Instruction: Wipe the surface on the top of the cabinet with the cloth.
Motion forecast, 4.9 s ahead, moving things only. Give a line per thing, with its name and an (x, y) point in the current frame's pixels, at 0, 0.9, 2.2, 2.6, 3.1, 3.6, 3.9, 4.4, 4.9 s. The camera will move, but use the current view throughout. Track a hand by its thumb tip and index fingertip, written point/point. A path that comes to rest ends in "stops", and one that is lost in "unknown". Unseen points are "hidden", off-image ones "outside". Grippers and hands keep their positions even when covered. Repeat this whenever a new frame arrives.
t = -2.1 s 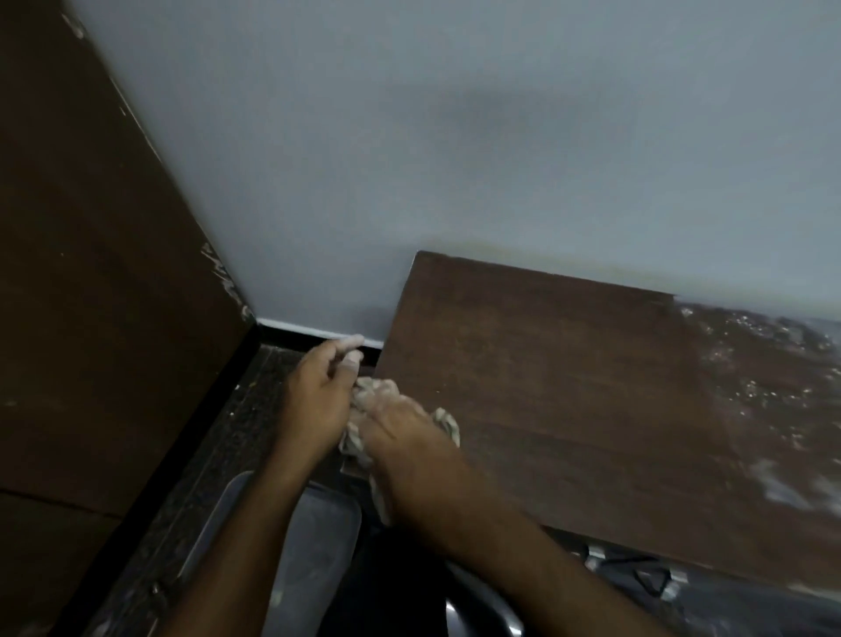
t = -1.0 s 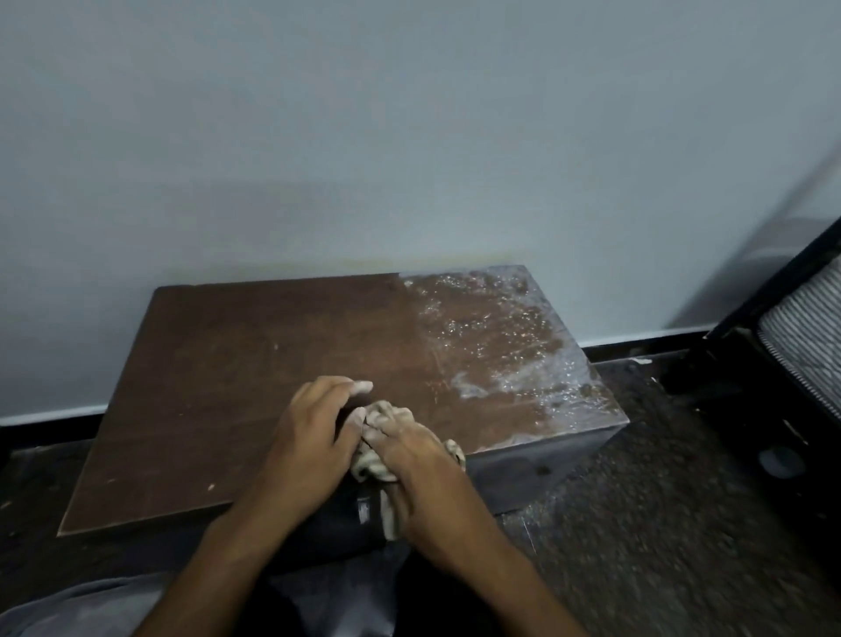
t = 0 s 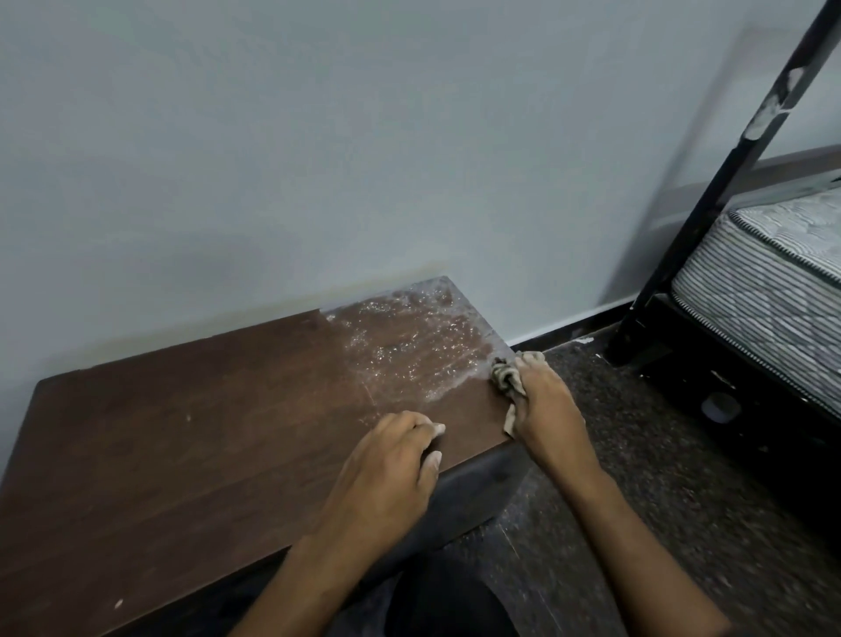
checked beige and green cloth: (510, 382) (477, 354) (429, 311) (358, 309) (307, 317) (351, 320) (333, 370) (387, 374) (454, 400)
left hand: (440, 448)/(449, 419) (450, 393)/(450, 362) (396, 342)/(391, 315) (334, 325)/(321, 301) (284, 327)/(287, 300) (295, 349)/(281, 300) (319, 343)/(323, 314) (353, 362)/(354, 338) (395, 374)/(411, 351)
right hand: (521, 395)/(518, 359) (484, 364)/(479, 329) (434, 322)/(427, 300) (367, 321)/(357, 299) (321, 336)/(310, 308) (361, 332)/(350, 305) (328, 408)/(305, 379) (398, 402)/(382, 374) (469, 426)/(448, 387)

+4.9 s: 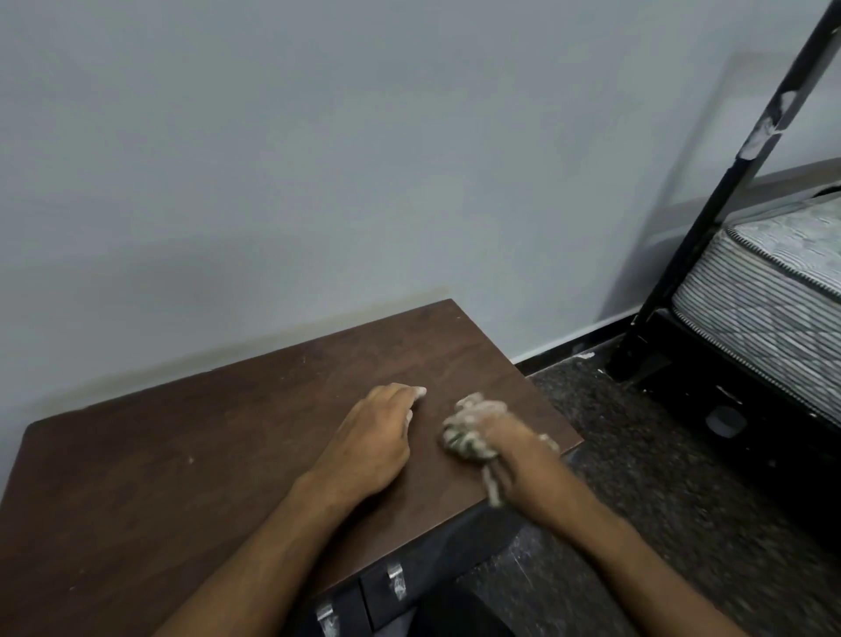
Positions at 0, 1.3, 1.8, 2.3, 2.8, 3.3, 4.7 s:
checked beige and green cloth: (469, 431) (478, 374) (424, 318) (391, 319) (450, 379) (477, 441) (38, 458)
left hand: (409, 406)/(424, 381) (406, 382)/(433, 352) (335, 363)/(337, 342) (302, 352)/(303, 350) (383, 382)/(382, 373) (389, 425)/(390, 404) outside
right hand: (487, 459)/(462, 418) (481, 382)/(469, 354) (423, 334)/(423, 308) (399, 339)/(383, 317) (461, 403)/(445, 369) (487, 464)/(465, 432) (43, 474)/(27, 446)

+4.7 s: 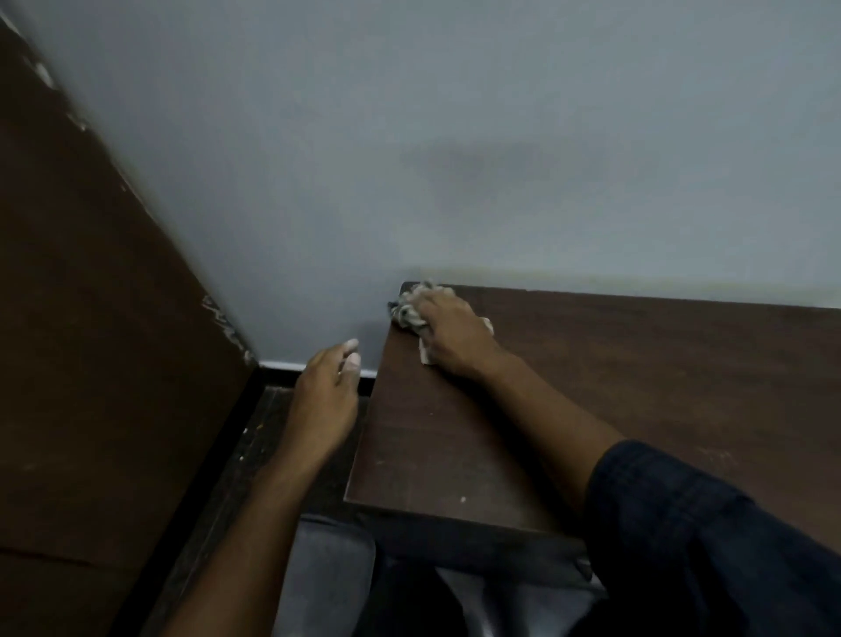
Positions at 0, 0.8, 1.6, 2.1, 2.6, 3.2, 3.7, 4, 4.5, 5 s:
checked beige and green cloth: (414, 310) (464, 432) (609, 386) outside outside (453, 514) (387, 504) (614, 538) outside outside
left hand: (350, 357)/(353, 344) (399, 412)/(403, 385) (551, 400)/(541, 368) (658, 483)/(647, 438) (551, 508)/(561, 466) (322, 518)/(322, 475) (349, 504)/(355, 462) (570, 537)/(593, 505) (705, 597)/(739, 554) outside/(540, 585)
right hand: (416, 323)/(408, 299) (480, 476)/(461, 422) (615, 431)/(605, 383) outside outside/(816, 506) (462, 533)/(440, 482) (424, 521)/(391, 475) (641, 560)/(621, 508) outside outside

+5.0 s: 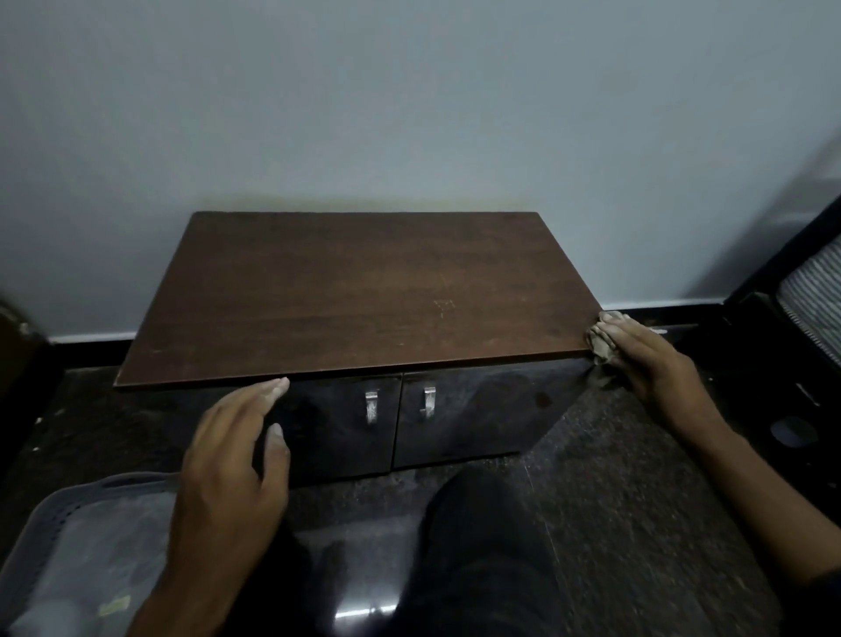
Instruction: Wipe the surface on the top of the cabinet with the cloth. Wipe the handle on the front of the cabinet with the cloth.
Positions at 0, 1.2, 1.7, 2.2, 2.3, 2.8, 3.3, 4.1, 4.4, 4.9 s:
checked beige and green cloth: (605, 341) (402, 426) (385, 443) (367, 453) (376, 461) (365, 460) (359, 469) (371, 424) (361, 428) (366, 433)
left hand: (274, 429)/(282, 385) (377, 403)/(391, 414) (370, 406)/(376, 404) (355, 418)/(363, 416) (367, 426)/(375, 424) (372, 428)/(379, 423) (365, 428)/(373, 418) (352, 410)/(356, 396) (345, 410)/(348, 392) (348, 408)/(350, 387)
right hand: (611, 358)/(601, 325) (385, 448)/(390, 392) (379, 439)/(401, 401) (386, 458)/(392, 444) (370, 454)/(377, 439) (369, 442)/(386, 445) (371, 459)/(387, 455) (370, 406)/(373, 393) (366, 425)/(367, 405) (373, 416)/(374, 401)

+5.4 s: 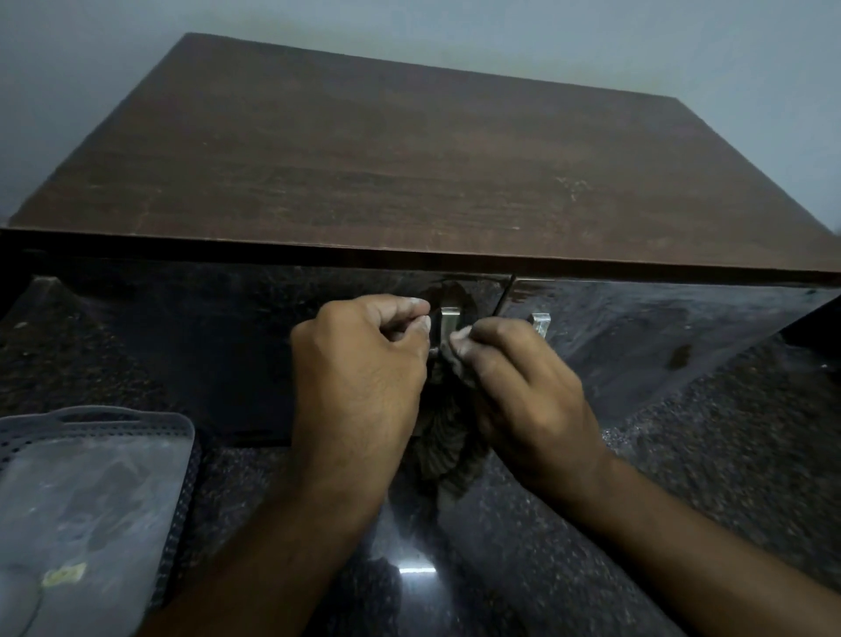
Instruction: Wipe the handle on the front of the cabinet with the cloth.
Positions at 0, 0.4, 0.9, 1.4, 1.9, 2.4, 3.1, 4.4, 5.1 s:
checked beige and green cloth: (448, 397) (431, 392) (450, 411) (451, 385) (462, 367) (441, 328) (399, 413) (388, 399) (402, 404)
left hand: (432, 313)/(431, 292) (422, 331)/(422, 308) (455, 332)/(444, 325) (451, 327)/(445, 325) (451, 324)/(444, 322) (430, 347)/(444, 356) (361, 338)/(382, 308) (336, 324)/(364, 308) (389, 328)/(403, 338)
right hand: (464, 352)/(467, 340) (443, 358)/(444, 367) (434, 364)/(471, 372) (471, 348)/(464, 324) (488, 315)/(497, 329) (457, 289)/(454, 294) (399, 337)/(404, 342) (410, 345)/(401, 323) (412, 348)/(421, 345)

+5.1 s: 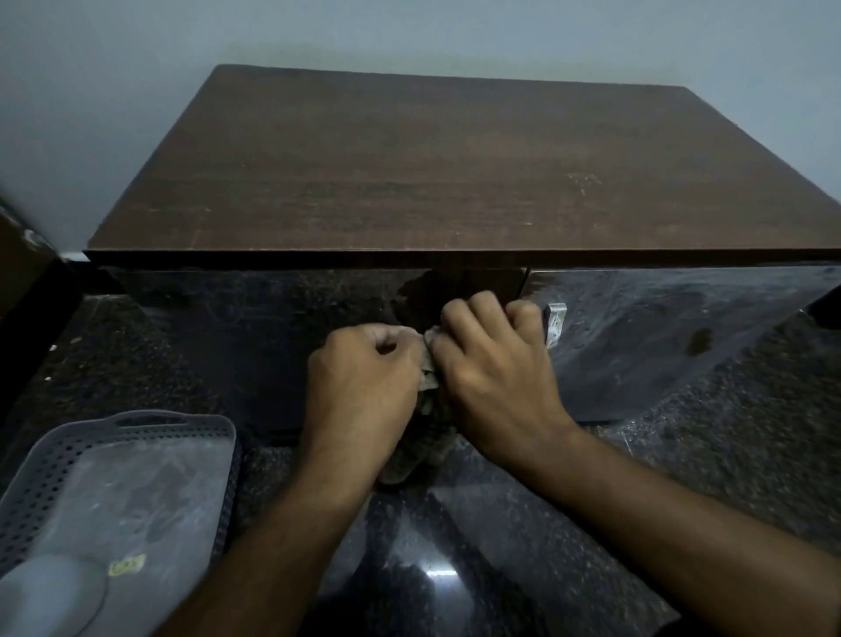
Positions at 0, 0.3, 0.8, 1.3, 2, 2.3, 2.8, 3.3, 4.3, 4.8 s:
checked beige and green cloth: (428, 394) (456, 397) (467, 402) (478, 417) (462, 392) (459, 399) (433, 390) (460, 364) (474, 371) (459, 415)
left hand: (414, 323)/(427, 333) (449, 341)/(465, 356) (479, 334)/(464, 333) (468, 334)/(461, 327) (453, 334)/(451, 338) (453, 331)/(453, 336) (432, 332)/(436, 321) (446, 319)/(447, 299) (453, 321)/(454, 310) (487, 345)/(467, 329)
right hand: (435, 342)/(443, 339) (458, 378)/(469, 363) (479, 351)/(489, 333) (489, 319)/(488, 315) (488, 319)/(487, 317) (487, 332)/(491, 346) (445, 359)/(439, 355) (492, 339)/(472, 359) (490, 343)/(477, 346) (455, 373)/(462, 402)

